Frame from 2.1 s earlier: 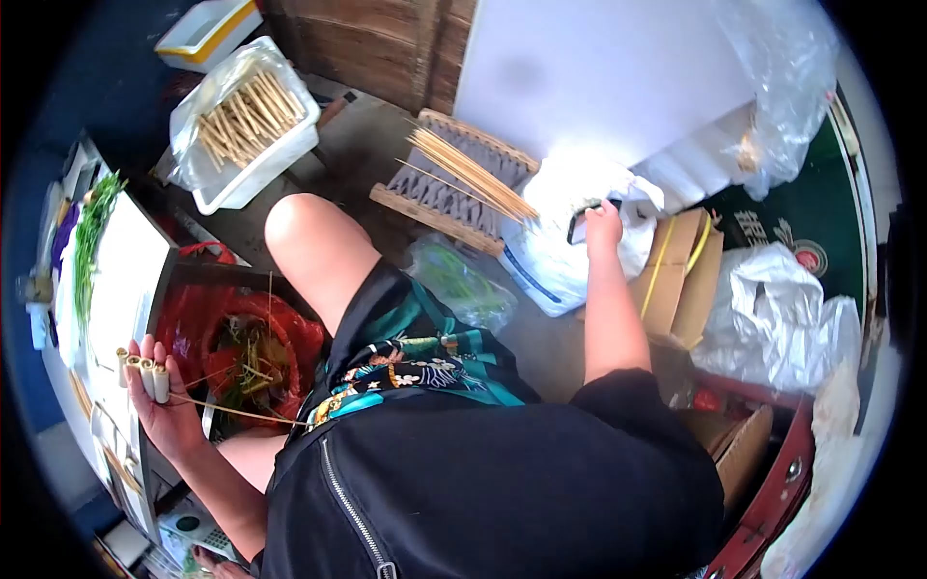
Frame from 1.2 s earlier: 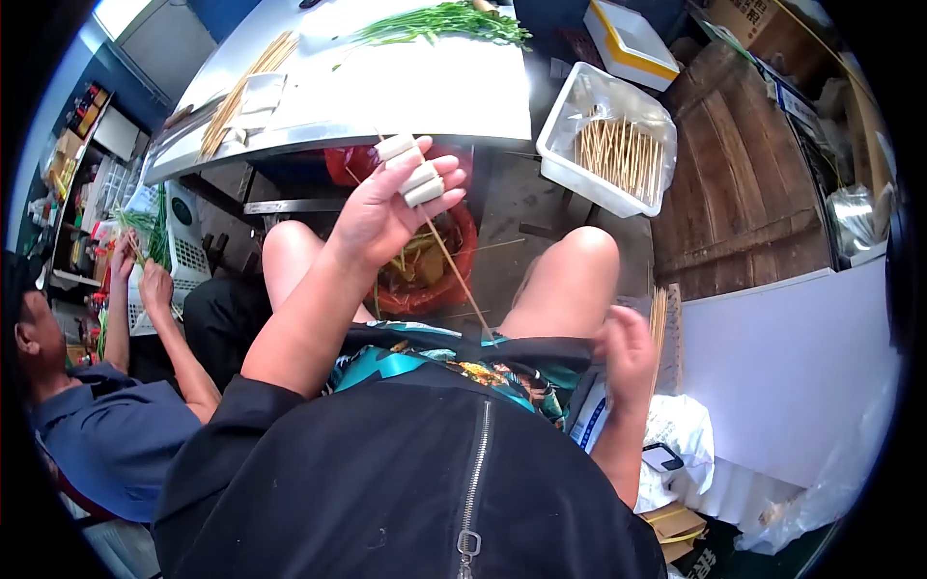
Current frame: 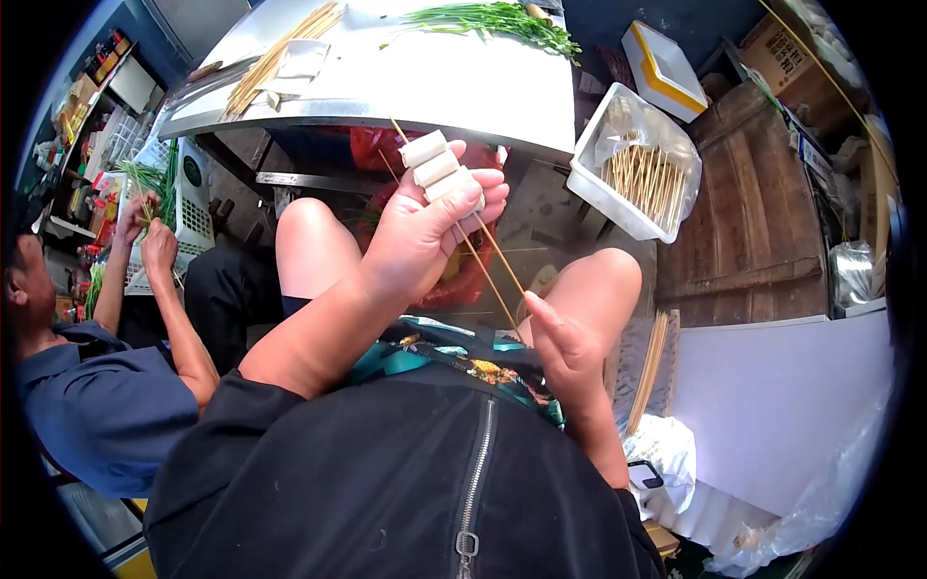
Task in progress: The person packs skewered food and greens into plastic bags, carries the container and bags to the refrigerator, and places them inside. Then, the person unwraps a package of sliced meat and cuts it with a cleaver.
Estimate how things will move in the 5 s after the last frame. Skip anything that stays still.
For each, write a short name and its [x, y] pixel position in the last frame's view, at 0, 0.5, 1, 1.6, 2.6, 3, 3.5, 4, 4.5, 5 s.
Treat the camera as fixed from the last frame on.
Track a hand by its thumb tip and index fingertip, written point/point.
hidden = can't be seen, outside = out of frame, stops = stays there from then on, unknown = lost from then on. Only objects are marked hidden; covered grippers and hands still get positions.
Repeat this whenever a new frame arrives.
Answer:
double skewer of tofu rolls: [440, 175] [454, 195] [474, 213] [496, 208] [681, 145] [655, 132] [644, 120] hidden hidden hidden
left hand: [465, 182]/[464, 148] [443, 150]/[470, 137] [463, 166]/[492, 148] [486, 154]/[504, 146] [643, 109]/[648, 87] [642, 106]/[653, 83] [645, 106]/[653, 82] [631, 157]/[631, 128] [589, 147]/[604, 155] [621, 124]/[634, 124]

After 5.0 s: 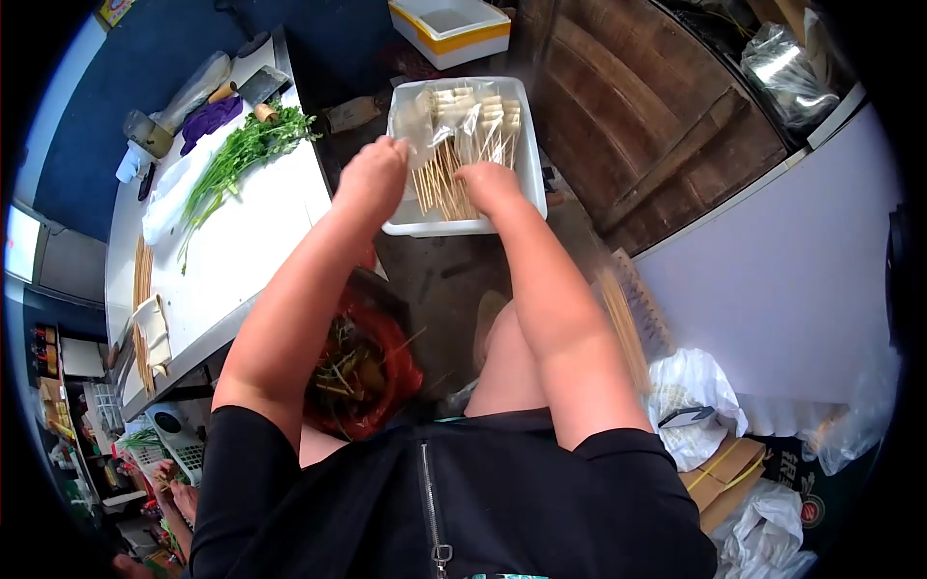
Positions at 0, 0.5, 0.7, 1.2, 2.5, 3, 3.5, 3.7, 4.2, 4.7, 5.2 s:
left hand: [387, 166]/[404, 147] [480, 182]/[475, 182] [456, 129]/[468, 146] [472, 157]/[485, 143] [477, 150]/[474, 160] [462, 168]/[464, 158] [455, 166]/[455, 158] [455, 158]/[457, 149] [471, 196]/[456, 194] [454, 184]/[442, 193] [464, 163]/[466, 180]
right hand: [467, 186]/[457, 178] [476, 189]/[466, 175] [488, 176]/[475, 162] [483, 189]/[464, 186] [484, 161]/[486, 174] [465, 184]/[472, 158] [472, 170]/[476, 166] [473, 154]/[475, 171] [474, 153]/[480, 159] [480, 146]/[477, 155] [489, 147]/[488, 157]

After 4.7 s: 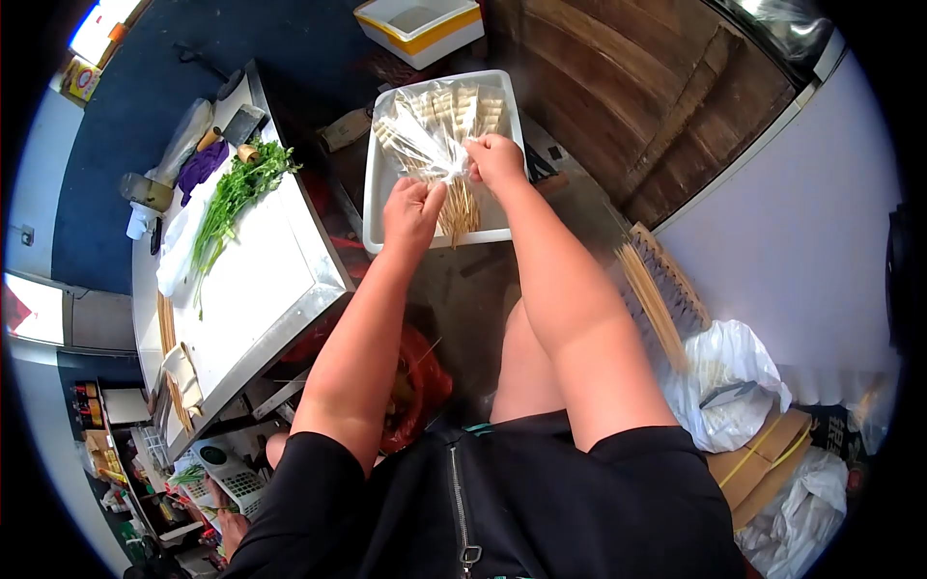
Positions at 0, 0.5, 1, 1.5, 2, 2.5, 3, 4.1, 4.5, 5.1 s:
clear bag of tofu skewers: [442, 138] [440, 136] [434, 134] [438, 130] [438, 130] [439, 132] [440, 128] [396, 140] stops
left hand: [441, 188]/[432, 200] [448, 164]/[455, 180] [459, 177]/[455, 166] [462, 180]/[448, 180] [442, 159]/[434, 169] [449, 176]/[446, 173] [447, 162]/[442, 163] stops
right hand: [464, 142]/[464, 152] [474, 141]/[476, 151] [444, 176]/[445, 172] [442, 156]/[446, 163] [449, 150]/[448, 156] [466, 177]/[462, 176] [453, 168]/[453, 162] [452, 158]/[454, 158] [460, 155]/[448, 149] [460, 159]/[454, 155]

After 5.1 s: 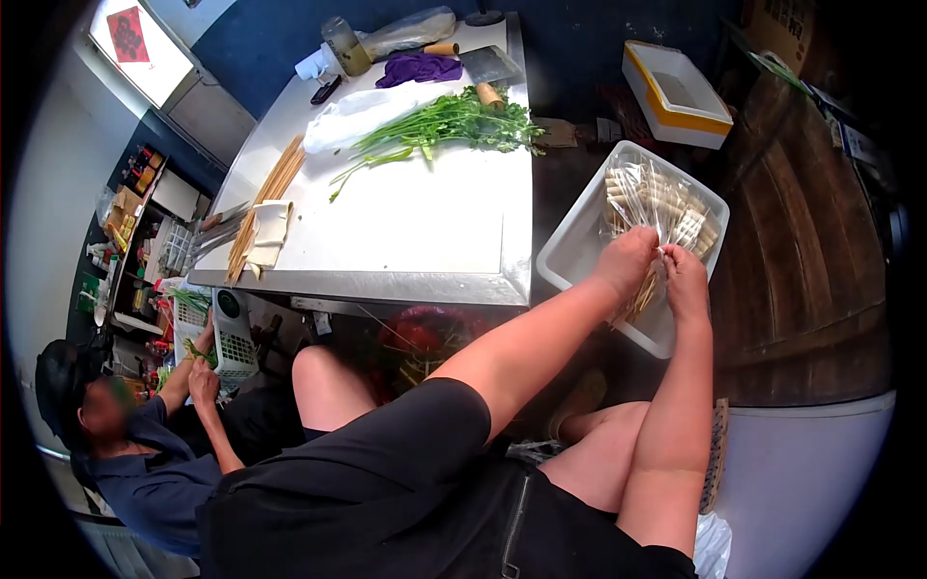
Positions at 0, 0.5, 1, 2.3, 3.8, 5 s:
clear bag of tofu skewers: [656, 216] [655, 219] [648, 244] [391, 215] stops
bunch of cilantro: [452, 123] [452, 123] [452, 123] [463, 123] [481, 95] [423, 63]
white plastic bag: [359, 116] [359, 116] [359, 116] [359, 116] [308, 134] [252, 159]
left hand: [654, 254]/[650, 246] [649, 278]/[645, 268] [524, 381]/[542, 367] [356, 255]/[355, 247] [335, 237]/[333, 229] [329, 226]/[330, 219]
right hand: [666, 258]/[663, 251] [665, 256]/[662, 251] [681, 264]/[681, 252] [384, 160]/[380, 149] [384, 129]/[406, 111] [294, 96]/[312, 80]

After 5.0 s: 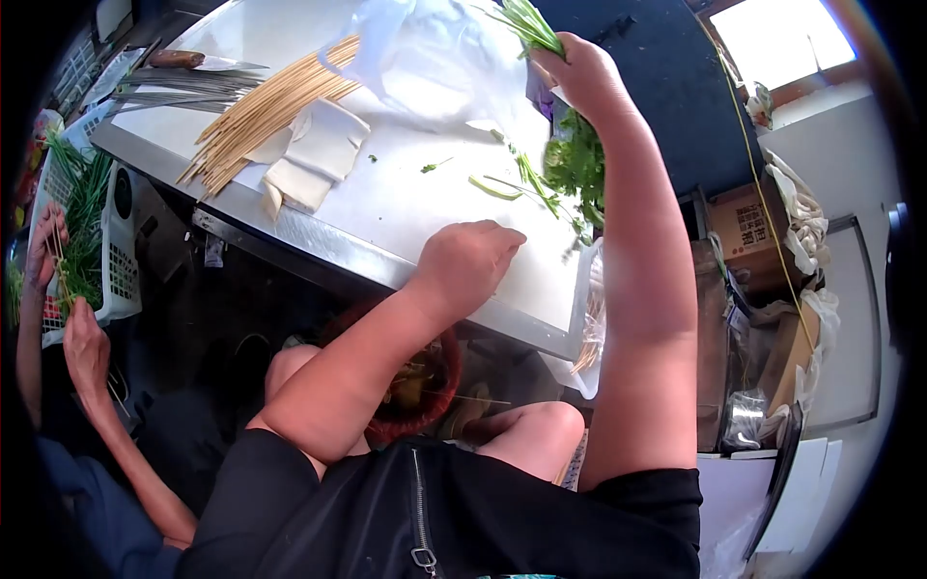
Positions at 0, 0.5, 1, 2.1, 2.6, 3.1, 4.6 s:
bunch of cilantro: [568, 104] [507, 265] [510, 300] [445, 273] [419, 295] [416, 298] [352, 287]
white plastic bag: [435, 61] [454, 107] stops
cilantro stem scraps: [519, 179] [519, 179] [519, 179] [490, 143] [462, 168] [466, 146] hidden
left hand: [511, 248]/[514, 241] [480, 205]/[500, 213] [462, 192]/[469, 214] [402, 151]/[410, 150] [373, 143]/[395, 139] [382, 144]/[398, 141] [347, 139]/[358, 139]
right hand: [531, 53]/[547, 55] [475, 250]/[475, 238] [571, 230]/[572, 222] [475, 151]/[497, 123] [429, 193]/[481, 147] [459, 149]/[477, 134] [431, 402]/[429, 382]

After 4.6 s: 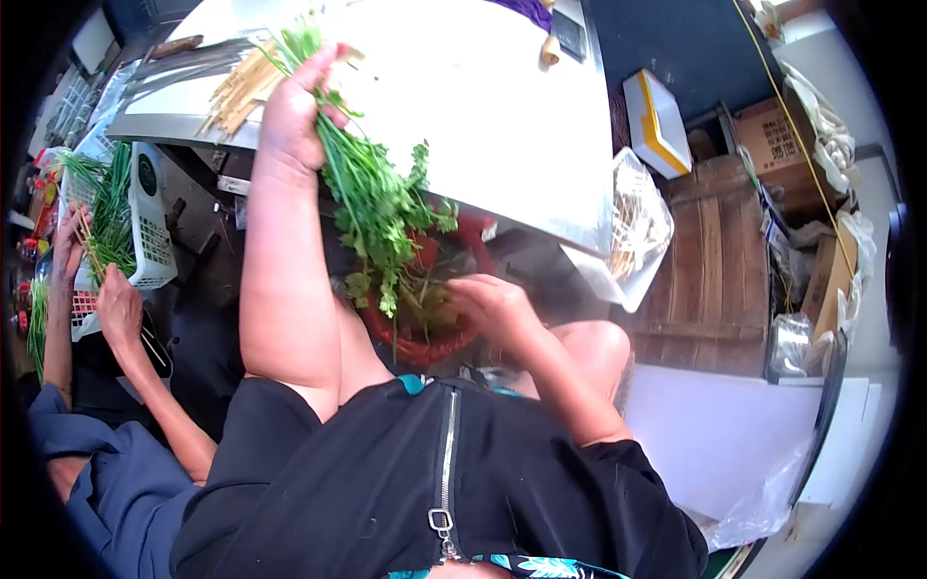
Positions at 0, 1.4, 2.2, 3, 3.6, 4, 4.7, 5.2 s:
bunch of cilantro: [359, 177] [512, 267] [524, 316] [580, 340] [581, 367] [593, 371] [604, 392] [638, 441]
translucent plastic bag: hidden hidden hidden hidden hidden hidden [724, 543] [700, 450]
left hand: [337, 48]/[350, 51] [566, 233]/[571, 240] [563, 321]/[562, 306] [622, 249]/[609, 264] [652, 271]/[636, 279] [666, 285]/[648, 287] [670, 319]/[654, 325] [652, 441]/[672, 418]
right hand: [459, 304]/[455, 282] [491, 304]/[525, 206] [473, 316]/[468, 297] [680, 375]/[698, 357] [792, 515]/[801, 509] [784, 512]/[787, 515] [733, 489]/[731, 490] [662, 469]/[661, 460]

